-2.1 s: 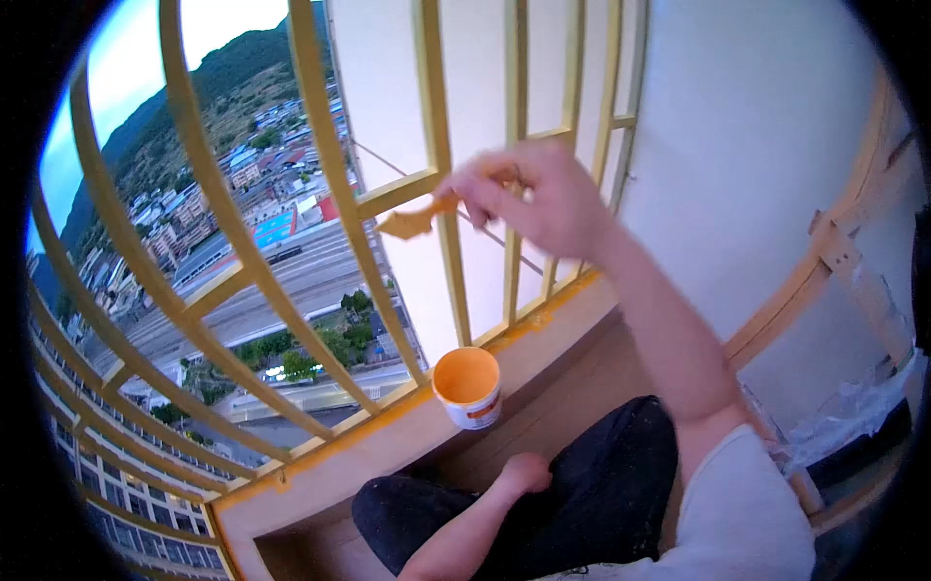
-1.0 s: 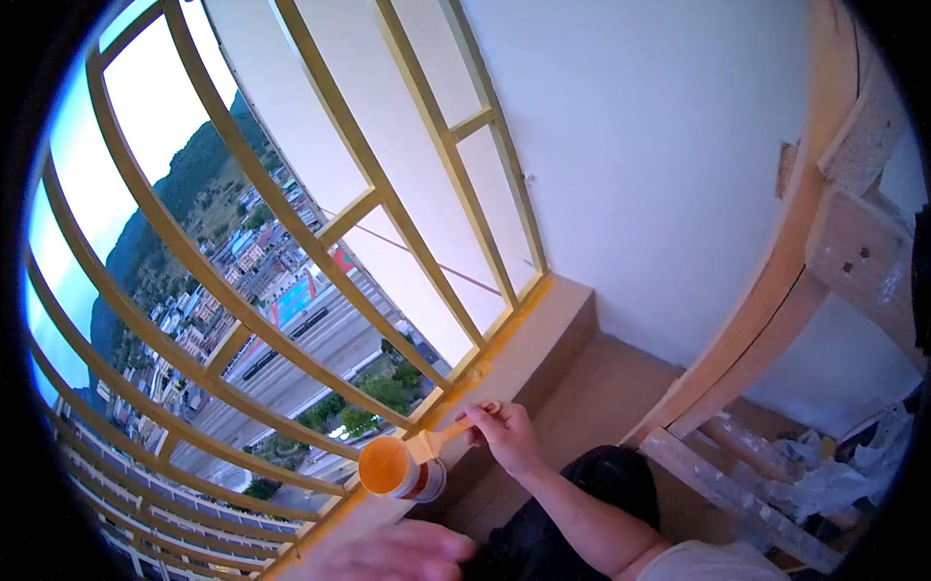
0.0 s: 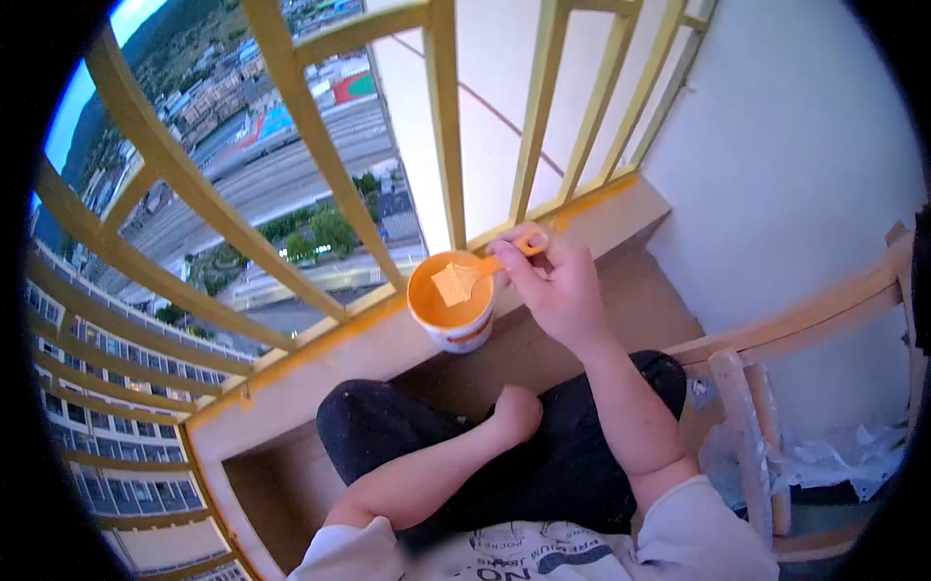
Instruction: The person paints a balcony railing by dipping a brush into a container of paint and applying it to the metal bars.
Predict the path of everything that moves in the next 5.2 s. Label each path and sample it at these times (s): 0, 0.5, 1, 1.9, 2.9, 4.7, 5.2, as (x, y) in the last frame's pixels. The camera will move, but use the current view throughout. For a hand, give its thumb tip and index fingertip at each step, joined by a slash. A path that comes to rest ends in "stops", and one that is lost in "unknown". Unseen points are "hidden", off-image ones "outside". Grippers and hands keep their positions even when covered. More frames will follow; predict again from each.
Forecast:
small orange paintbrush: (480, 269) hidden hidden (464, 276) (449, 291) hidden hidden
wooden stepladder: (873, 320) (873, 320) (873, 320) (876, 345) hidden hidden hidden
left hand: (526, 419)/(520, 421) (530, 411)/(530, 406) (691, 372)/(717, 320) (716, 396)/(730, 355) (369, 468)/(369, 457) unknown
right hand: (500, 248)/(492, 251) (454, 280)/(458, 285) (451, 223)/(462, 220) (474, 243)/(471, 257) (436, 251)/(446, 252) unknown

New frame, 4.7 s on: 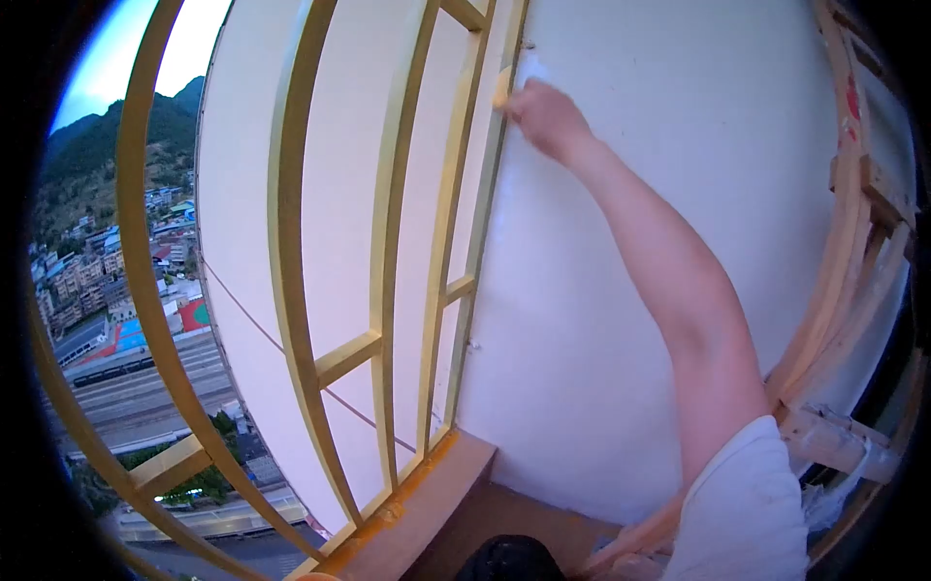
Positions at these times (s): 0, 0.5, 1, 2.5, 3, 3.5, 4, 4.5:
small orange paintbrush: hidden hidden hidden (480, 211) (478, 220) (467, 268) (479, 229) (484, 220)

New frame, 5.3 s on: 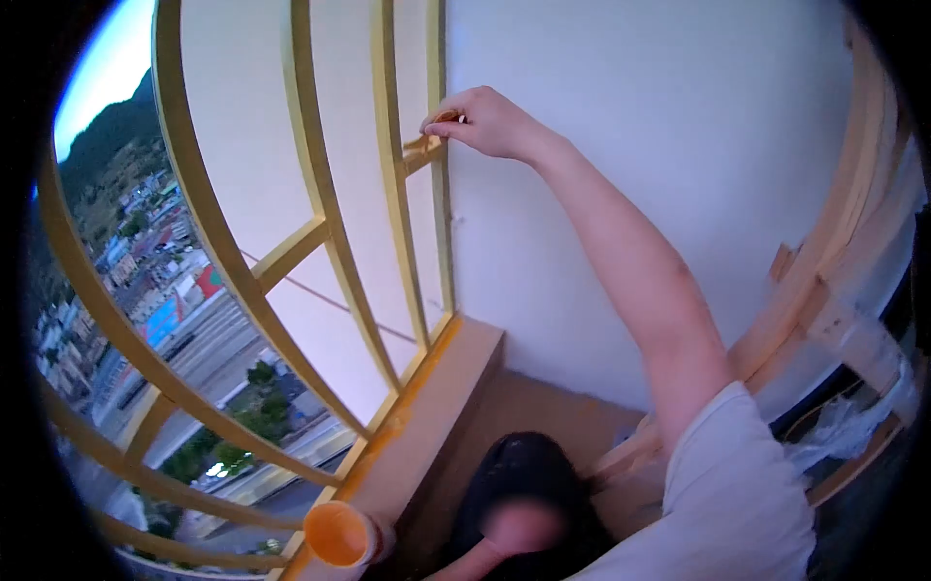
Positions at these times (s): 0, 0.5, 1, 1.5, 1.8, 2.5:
small orange paintbrush: (433, 134) (470, 159) (445, 217) (462, 183) (459, 171) (446, 194)
right hand: (427, 142)/(425, 142) (473, 171)/(469, 167) (445, 228)/(446, 208) (461, 200)/(461, 188) (464, 185)/(462, 178) (458, 203)/(458, 195)

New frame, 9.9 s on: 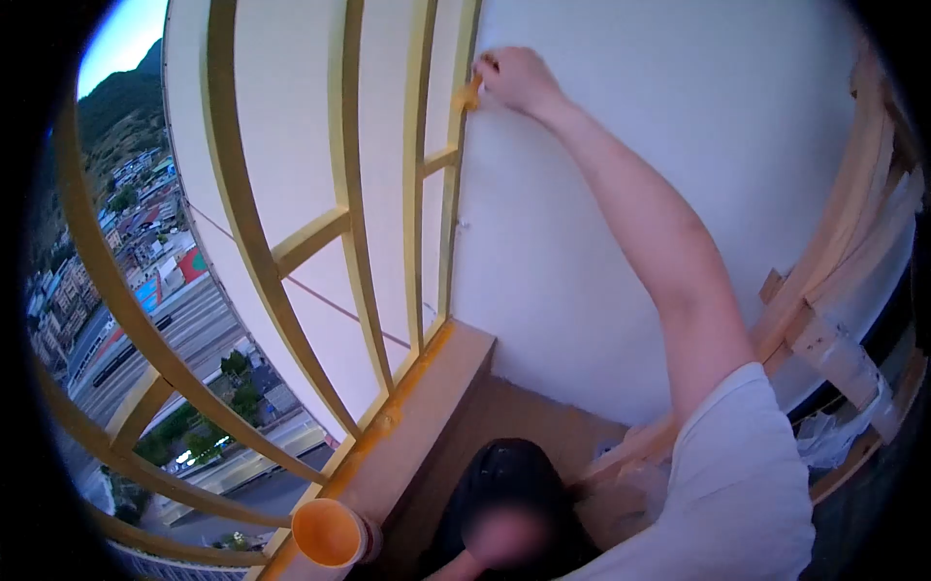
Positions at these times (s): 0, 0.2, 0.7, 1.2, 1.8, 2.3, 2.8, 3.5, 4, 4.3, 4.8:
small orange paintbrush: (473, 87) (464, 126) (453, 204) (394, 401) (321, 519) (386, 426) (458, 285) (445, 267) (442, 254) (450, 210) (443, 218)
left hand: (541, 533)/(529, 536) (541, 530)/(527, 536) (542, 523)/(529, 528) (544, 529)/(530, 532) (546, 531)/(552, 508) (541, 530)/(530, 528) stops
right hand: (464, 74)/(472, 75) (463, 115)/(467, 119) (453, 244)/(452, 231) (426, 368)/(406, 383) (306, 519)/(322, 516) (399, 402)/(391, 413) (468, 292)/(466, 286) (454, 266)/(453, 260) (452, 280)/(451, 278) (452, 241)/(448, 234) (449, 240)/(445, 233)

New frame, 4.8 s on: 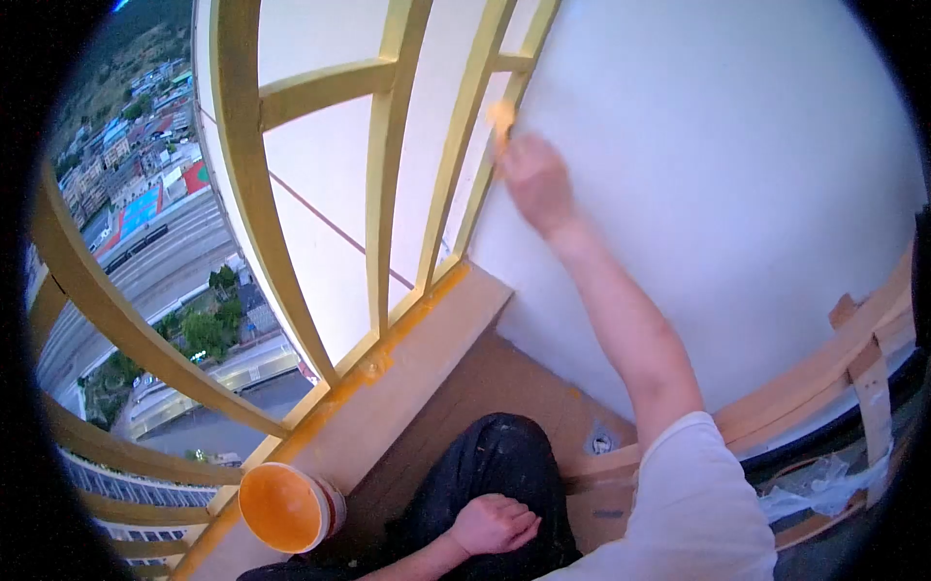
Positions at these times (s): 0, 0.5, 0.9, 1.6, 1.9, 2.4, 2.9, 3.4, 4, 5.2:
small orange paintbrush: (502, 131) (500, 128) (478, 210) (458, 254) (460, 247) (459, 253) (505, 228) (476, 260) (475, 262) (515, 176)
right hand: (504, 158)/(500, 149) (490, 167)/(489, 156) (479, 201)/(485, 212) (458, 240)/(464, 243) (460, 230)/(464, 235) (458, 250)/(466, 252) (504, 252)/(504, 234) (475, 275)/(477, 250) (473, 278)/(469, 265) (526, 172)/(511, 171)

